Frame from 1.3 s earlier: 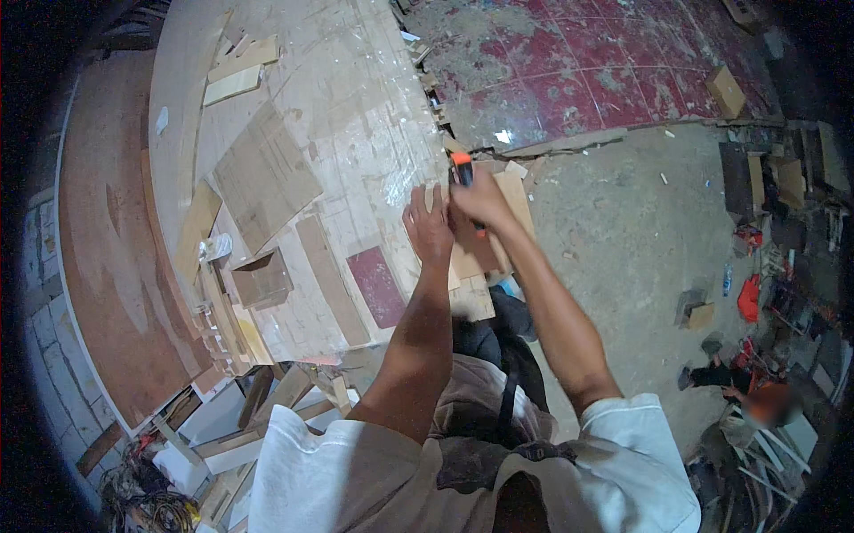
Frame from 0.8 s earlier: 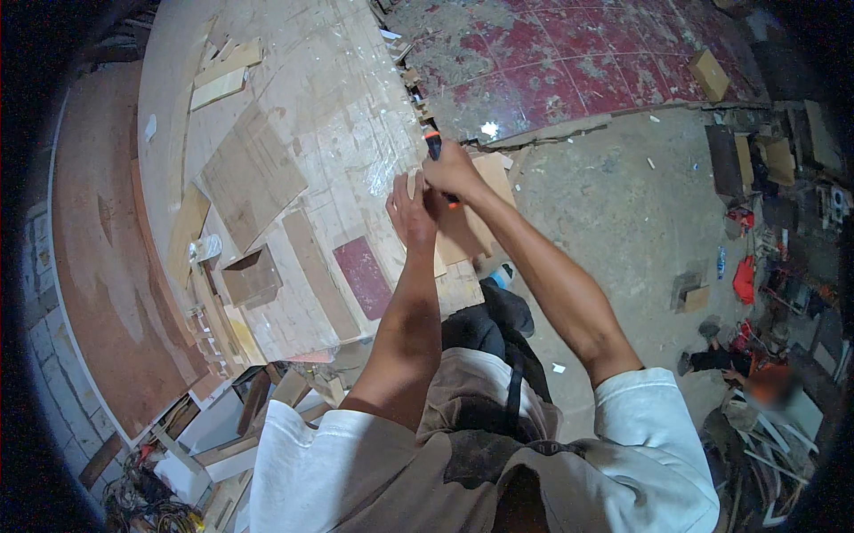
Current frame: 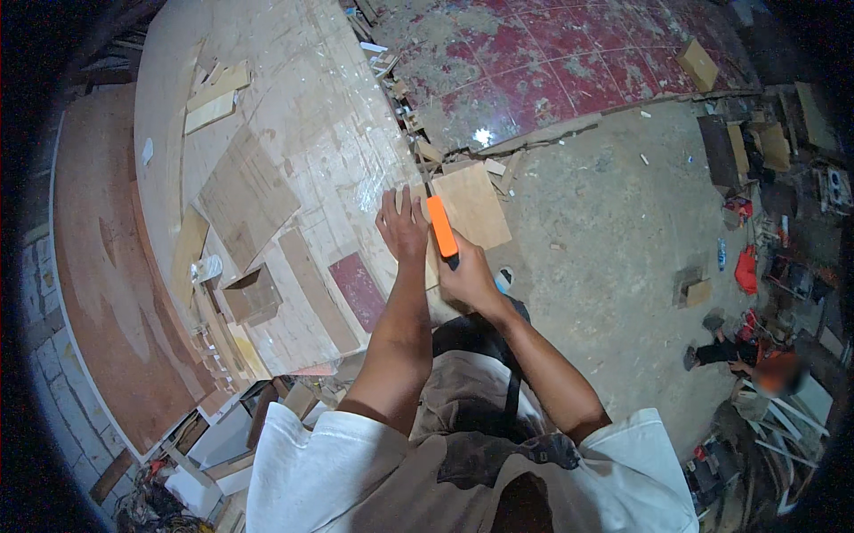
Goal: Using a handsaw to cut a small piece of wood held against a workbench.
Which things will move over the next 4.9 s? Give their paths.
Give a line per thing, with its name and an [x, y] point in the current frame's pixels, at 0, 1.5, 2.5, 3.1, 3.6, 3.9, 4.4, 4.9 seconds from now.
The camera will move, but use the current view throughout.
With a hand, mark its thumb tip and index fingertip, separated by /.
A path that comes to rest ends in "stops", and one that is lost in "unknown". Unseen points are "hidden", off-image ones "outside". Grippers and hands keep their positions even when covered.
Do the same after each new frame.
handsaw with orange and black handle: [439, 220] [432, 215] [446, 234] [453, 276] [455, 278] [441, 209] [474, 297] [412, 203]
right hand: [437, 256]/[435, 238] [428, 248]/[429, 232] [446, 267]/[444, 242] [458, 315]/[455, 291] [452, 324]/[450, 299] [437, 236]/[436, 223] [472, 350]/[471, 335] [414, 221]/[417, 213]

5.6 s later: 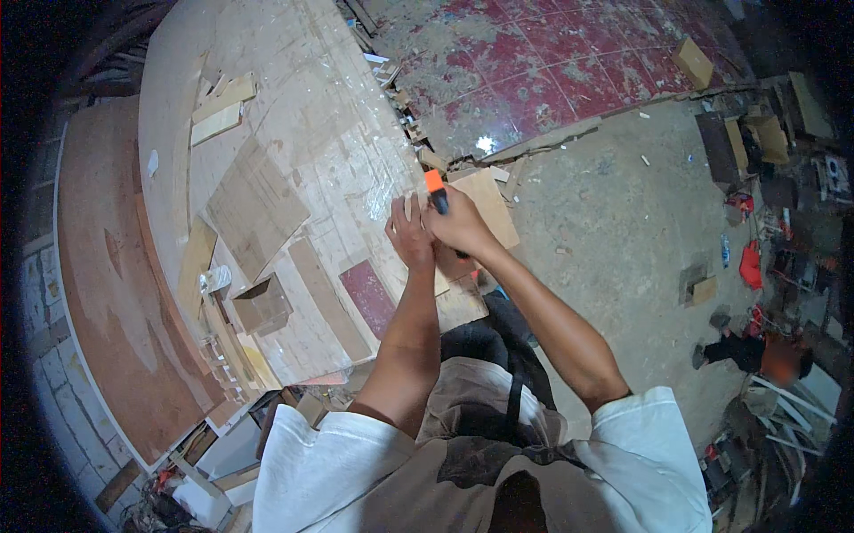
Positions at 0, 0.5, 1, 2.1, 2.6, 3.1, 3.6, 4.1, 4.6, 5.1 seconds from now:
handsaw with orange and black handle: [435, 187] [456, 197] [459, 244] [450, 180] [476, 278] [454, 225] [442, 173] [448, 191] [454, 183] [449, 172]
right hand: [432, 207]/[432, 201] [448, 226]/[452, 224] [457, 284]/[453, 271] [439, 204]/[440, 199] [479, 319]/[475, 309] [450, 254]/[449, 247] [431, 202]/[433, 195] [442, 217]/[444, 205] [450, 208]/[450, 202] [443, 189]/[445, 188]

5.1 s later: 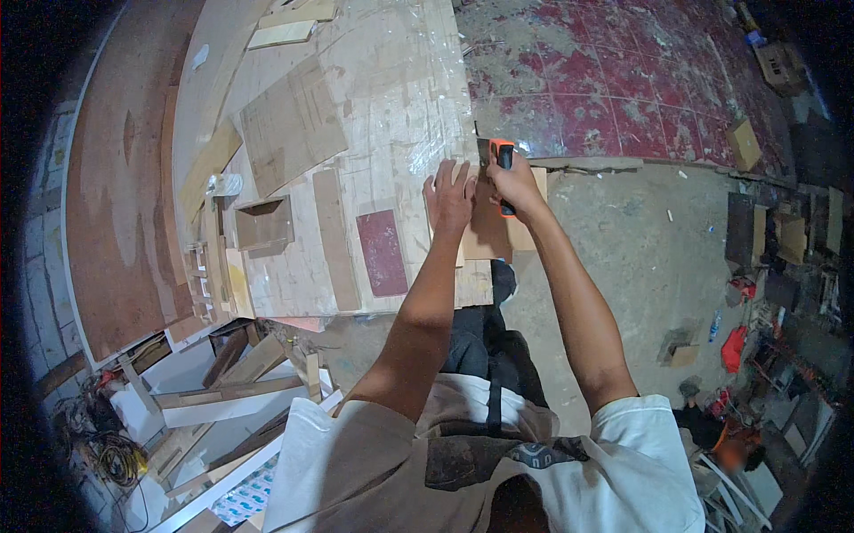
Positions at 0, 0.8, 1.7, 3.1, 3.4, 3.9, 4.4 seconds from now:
handsaw with orange and black handle: [498, 155] [495, 148] [484, 139] [478, 139] [483, 139] [471, 140] [482, 150]
long brown plywood strip: [335, 240] [335, 240] [335, 240] [330, 214] [390, 207] [395, 233] [391, 234]
left hand: [470, 180]/[464, 163] [469, 179]/[462, 162] [451, 225]/[413, 194] [349, 249]/[322, 232] [369, 247]/[358, 212] [412, 201]/[412, 183] [464, 180]/[459, 166]
right hand: [486, 167]/[489, 167] [482, 161]/[488, 157] [468, 155]/[475, 147] [465, 156]/[473, 151] [465, 155]/[472, 151] [459, 156]/[468, 154] [464, 168]/[469, 164]

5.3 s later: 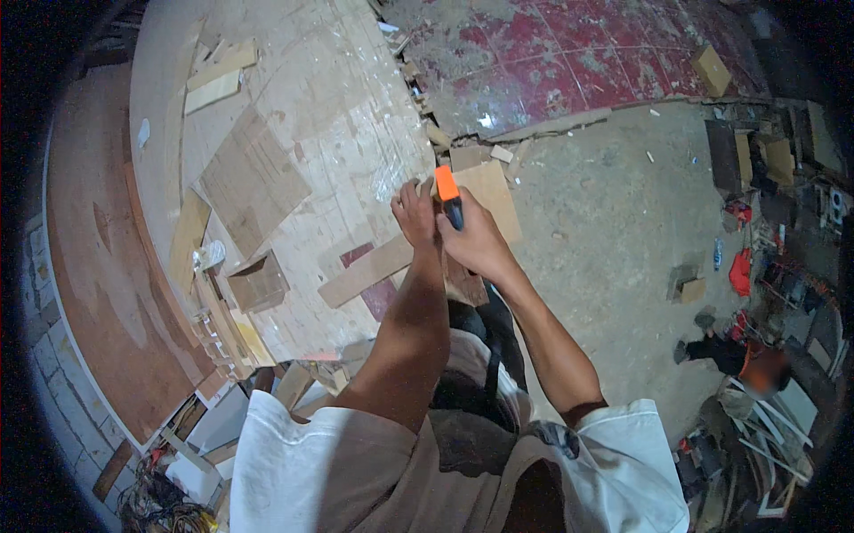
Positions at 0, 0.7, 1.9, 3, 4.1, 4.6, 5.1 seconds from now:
handsaw with orange and black handle: [447, 188] [478, 240] [456, 203] [449, 189] [465, 195] [459, 222] [465, 248]
right hand: [447, 214]/[449, 198] [476, 283]/[473, 269] [455, 236]/[454, 215] [451, 219]/[455, 204] [457, 229]/[461, 206] [457, 251]/[458, 223] [458, 279]/[461, 253]

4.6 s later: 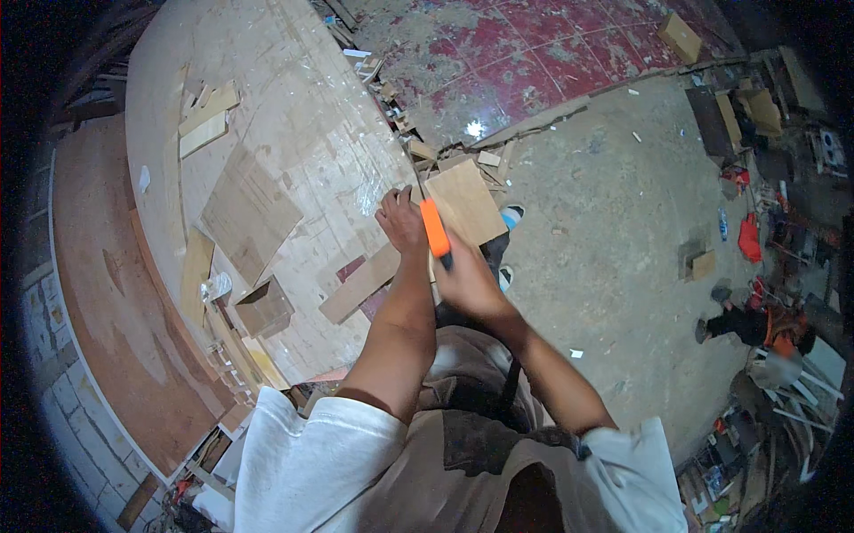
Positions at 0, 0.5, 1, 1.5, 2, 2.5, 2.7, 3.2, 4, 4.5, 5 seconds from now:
handsaw with orange and black handle: [432, 225] [439, 248] [446, 267] [462, 272] [445, 261] [436, 226] [472, 282] [471, 285] [434, 220] [465, 270] [449, 265]
right hand: [434, 253]/[432, 226] [436, 278]/[436, 253] [448, 305]/[444, 278] [468, 314]/[462, 286] [457, 303]/[451, 273] [445, 257]/[443, 236] [477, 327]/[468, 312] [481, 333]/[475, 313] [443, 251]/[438, 231] [473, 313]/[469, 295] [450, 302]/[452, 279]

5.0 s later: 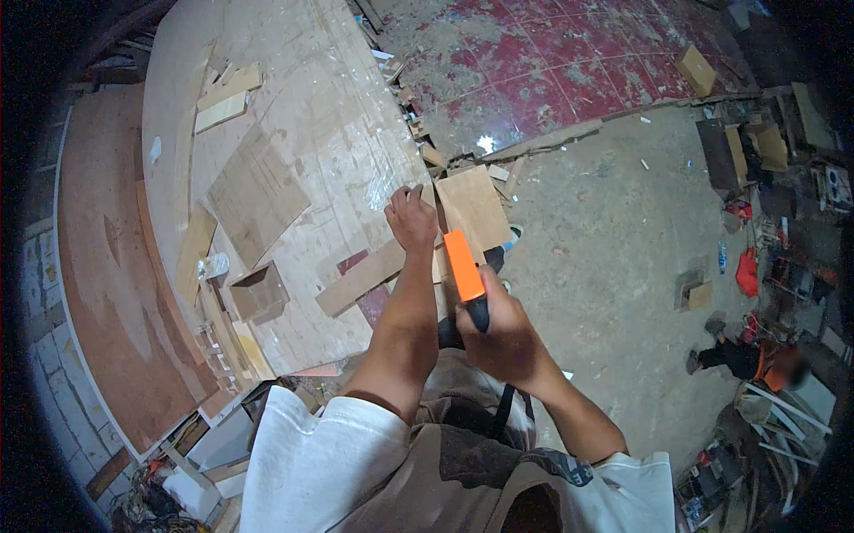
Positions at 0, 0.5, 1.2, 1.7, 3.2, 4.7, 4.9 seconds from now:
handsaw with orange and black handle: [460, 260] [431, 153] [428, 147] [434, 176] [504, 250] [544, 238] [539, 250]
left hand: [420, 202]/[419, 187] [438, 203]/[431, 190] [432, 203]/[425, 186] [425, 203]/[421, 189] [430, 191]/[430, 179] stops
right hand: [457, 297]/[462, 275] [430, 169]/[432, 173] [423, 160]/[424, 164] [425, 191]/[425, 185] [518, 315]/[522, 309] [544, 304]/[552, 306] [536, 314]/[544, 313]

